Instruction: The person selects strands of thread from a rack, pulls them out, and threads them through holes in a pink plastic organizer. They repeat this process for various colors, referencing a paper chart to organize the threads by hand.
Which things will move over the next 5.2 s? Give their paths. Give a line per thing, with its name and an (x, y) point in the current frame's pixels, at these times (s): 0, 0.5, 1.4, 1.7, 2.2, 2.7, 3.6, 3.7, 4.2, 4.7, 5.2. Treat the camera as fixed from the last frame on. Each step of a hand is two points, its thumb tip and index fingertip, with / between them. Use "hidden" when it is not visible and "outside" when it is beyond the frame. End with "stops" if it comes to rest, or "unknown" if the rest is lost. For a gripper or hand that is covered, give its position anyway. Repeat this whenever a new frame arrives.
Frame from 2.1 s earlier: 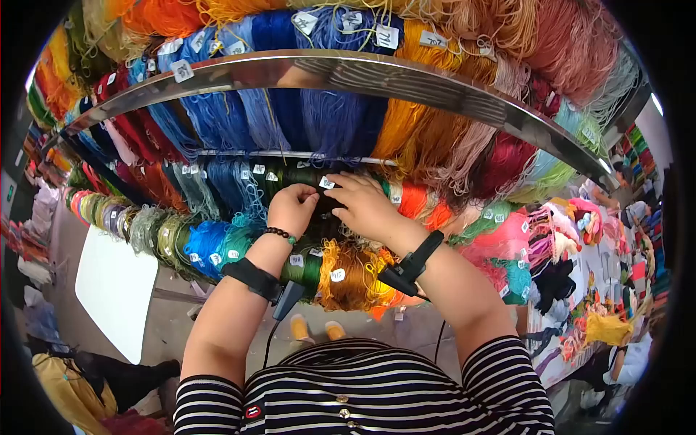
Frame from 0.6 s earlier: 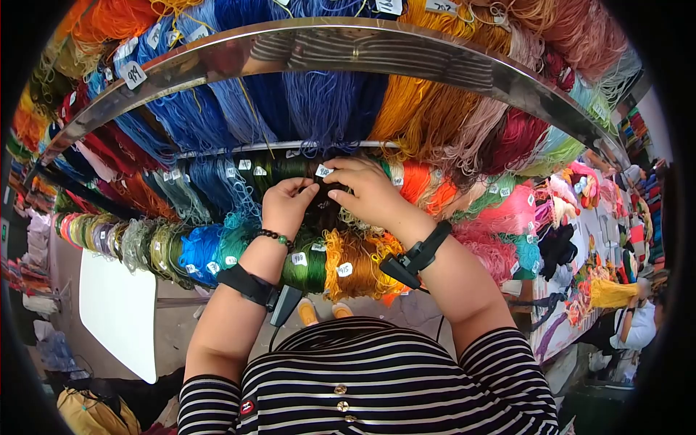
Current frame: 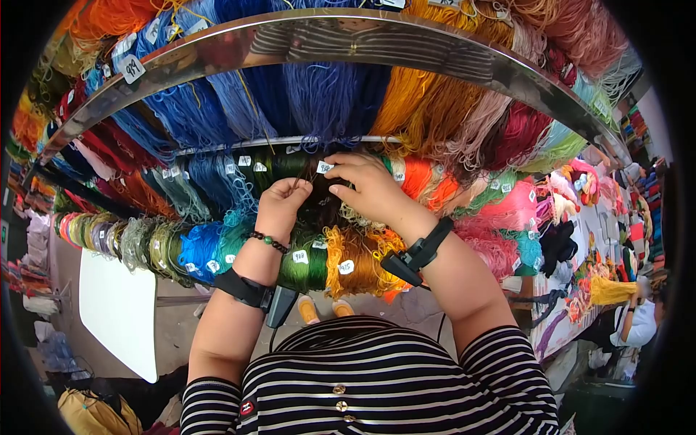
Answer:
dark brown thread strands: (310, 177) (311, 175) (302, 186) (307, 192) (241, 219) (231, 408) outside outside outside stops
left hand: (308, 185)/(308, 184) (306, 177)/(311, 177) (301, 186)/(302, 187) (300, 198)/(307, 200) (189, 278)/(190, 286) outside/(222, 434) outside outside outside outside outside
right hand: (336, 189)/(331, 176) (336, 188)/(331, 175) (336, 189)/(333, 176) (335, 189)/(331, 175) (323, 194)/(302, 152) (303, 222)/(278, 187) outside outside outside stops

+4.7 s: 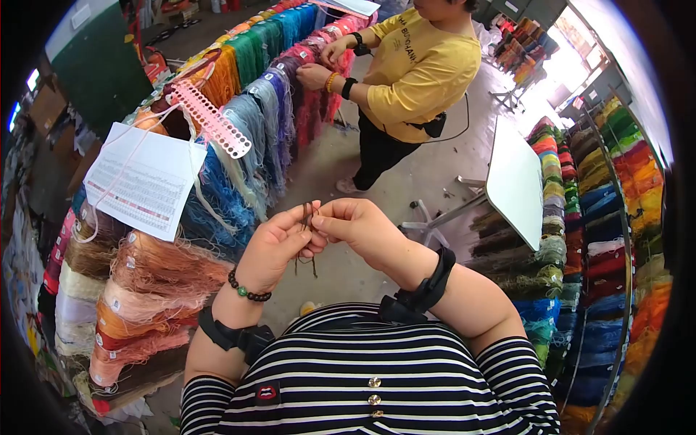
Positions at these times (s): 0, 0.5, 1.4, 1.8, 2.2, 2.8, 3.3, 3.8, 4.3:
dark brown thread strands: (308, 225) (311, 221) (366, 261) (383, 273) (414, 281) (441, 284) (339, 235) (293, 199) (304, 158)
left hand: (309, 230)/(317, 206) (309, 226)/(318, 204) (332, 225)/(338, 207) (360, 241)/(365, 244) (412, 242)/(416, 247) (422, 240)/(424, 246) (318, 172)/(324, 179) (287, 160)/(296, 171) (278, 146)/(288, 156)
right hand: (317, 219)/(313, 225) (323, 216)/(317, 223) (340, 223)/(333, 228) (487, 297)/(485, 292) (554, 363)/(557, 356) (547, 280)/(545, 276) (362, 231)/(368, 222) (293, 180)/(301, 178) (310, 156)/(298, 170)

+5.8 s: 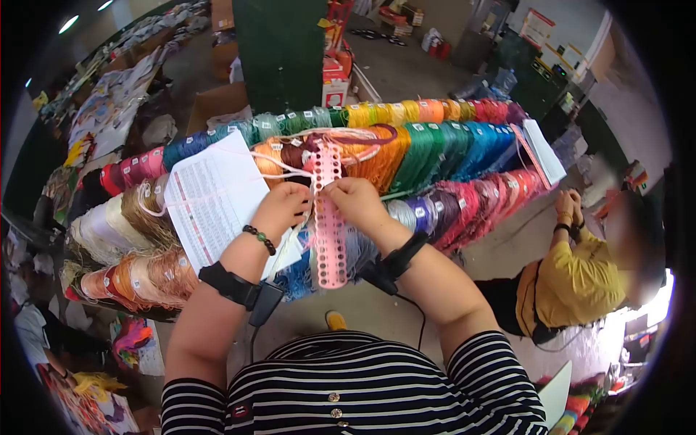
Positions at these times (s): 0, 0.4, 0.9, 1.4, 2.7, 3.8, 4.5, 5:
pink plastic thread organizer: (329, 215) (329, 214) (327, 213) (325, 216) (330, 217) (346, 198) (346, 196) (345, 173)
white paper color chart: (221, 207) (221, 207) (221, 207) (221, 207) (221, 207) (221, 207) (231, 218) (230, 221)
dark brown thread strands: (304, 212) (303, 182) (304, 179) (306, 181) (335, 188) (243, 163) stops
left hand: (303, 191)/(307, 191) (316, 183)/(310, 172) (318, 182)/(311, 171) (311, 176)/(307, 166) (321, 195)/(325, 168) (160, 233)/(153, 228) (188, 229)/(175, 217) (142, 313)/(134, 301)
right hand: (330, 191)/(327, 195) (327, 177)/(327, 190) (326, 178)/(328, 191) (333, 181)/(331, 181) (338, 176)/(335, 178) (345, 165)/(346, 172) (344, 199)/(352, 179) (230, 201)/(217, 192)

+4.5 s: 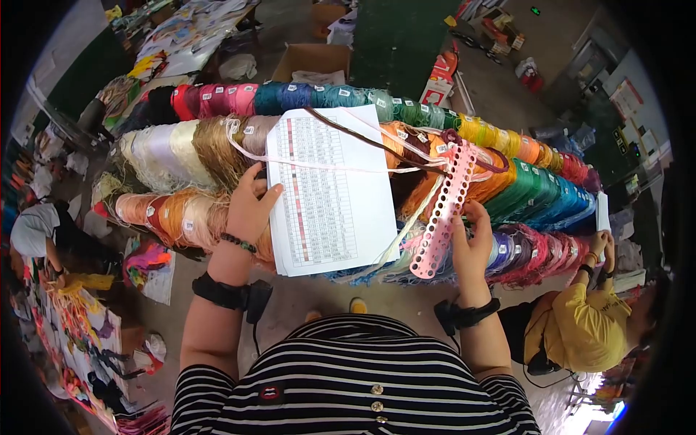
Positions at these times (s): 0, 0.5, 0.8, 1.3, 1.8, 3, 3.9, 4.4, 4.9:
pink plastic thread organizer: (446, 209) (449, 193) stops
white paper color chart: (329, 190) (325, 177) stops
cream thread strands: hidden hidden hidden hidden hidden hidden outside outside (245, 369)
left hand: (278, 187)/(262, 167) (187, 261)/(180, 244) (181, 341)/(174, 333) outside unknown
right hand: (459, 218)/(473, 202) (346, 176)/(334, 161) (344, 181)/(340, 171) (268, 342)/(264, 341) (192, 428)/(194, 425) outside outside outside (254, 368)/(258, 361)

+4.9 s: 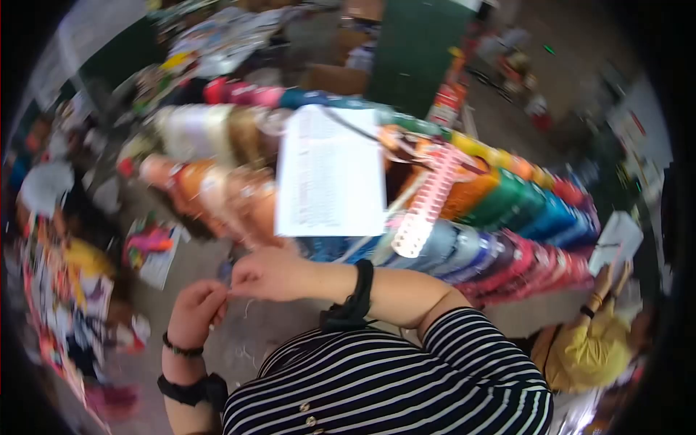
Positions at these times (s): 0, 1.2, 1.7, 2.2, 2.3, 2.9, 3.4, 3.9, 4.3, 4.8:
pink plastic thread organizer: (430, 201) (429, 200) (427, 197) (414, 193) (414, 193) (416, 191) (419, 188) (429, 202) (439, 209) (566, 150)
white paper color chart: (332, 172) (332, 172) (332, 172) (332, 172) (332, 172) (332, 172) (332, 172) (332, 172) (332, 172) (351, 174)
cream thread strands: (231, 291) (411, 186) (415, 191) (414, 180) (414, 179) (412, 183) (420, 183) (391, 134) (390, 163) hidden
left hand: (222, 291)/(228, 298) (432, 173)/(431, 165) (430, 173)/(434, 162) (417, 167)/(421, 157) (416, 168)/(422, 158) (417, 167)/(422, 157) (424, 180)/(435, 167) (363, 70)/(371, 78) (279, 133)/(270, 126) (313, 145)/(306, 122)
right hand: (239, 287)/(244, 285) (441, 178)/(437, 188) (439, 175)/(436, 185) (428, 172)/(422, 181) (427, 173)/(421, 182) (425, 172)/(425, 178) (437, 174)/(438, 172) (441, 188)/(440, 186) (449, 198)/(449, 197) (575, 130)/(565, 131)

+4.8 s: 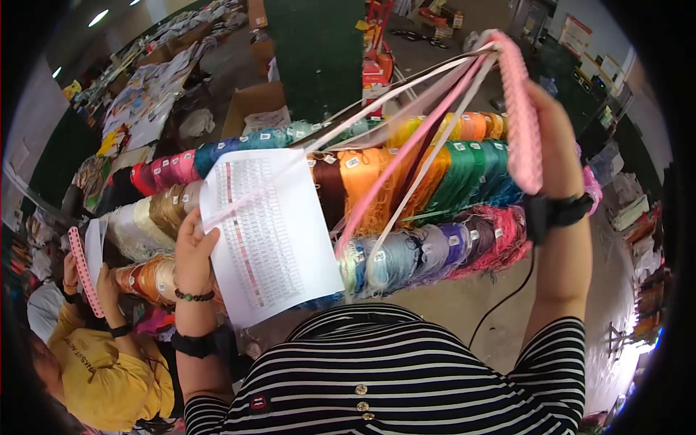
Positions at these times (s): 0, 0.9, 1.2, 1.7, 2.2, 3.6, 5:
pink plastic thread organizer: (520, 114) (492, 145) (464, 187) (467, 193) (467, 192) (467, 192) (467, 170)
white paper color chart: (272, 235) (416, 195) (407, 197) (415, 196) (417, 194) (415, 184) (415, 184)
left hand: (216, 231)/(203, 205) (370, 181)/(362, 166) (369, 180)/(362, 165) (368, 181)/(355, 167) (359, 183)/(348, 169) (301, 195)/(298, 196) (311, 204)/(316, 206)
right hand: (525, 79)/(511, 85) (501, 123)/(488, 119) (472, 167)/(462, 164) (479, 183)/(474, 183) (475, 195)/(471, 188) (473, 196)/(471, 190) (313, 196)/(315, 202)

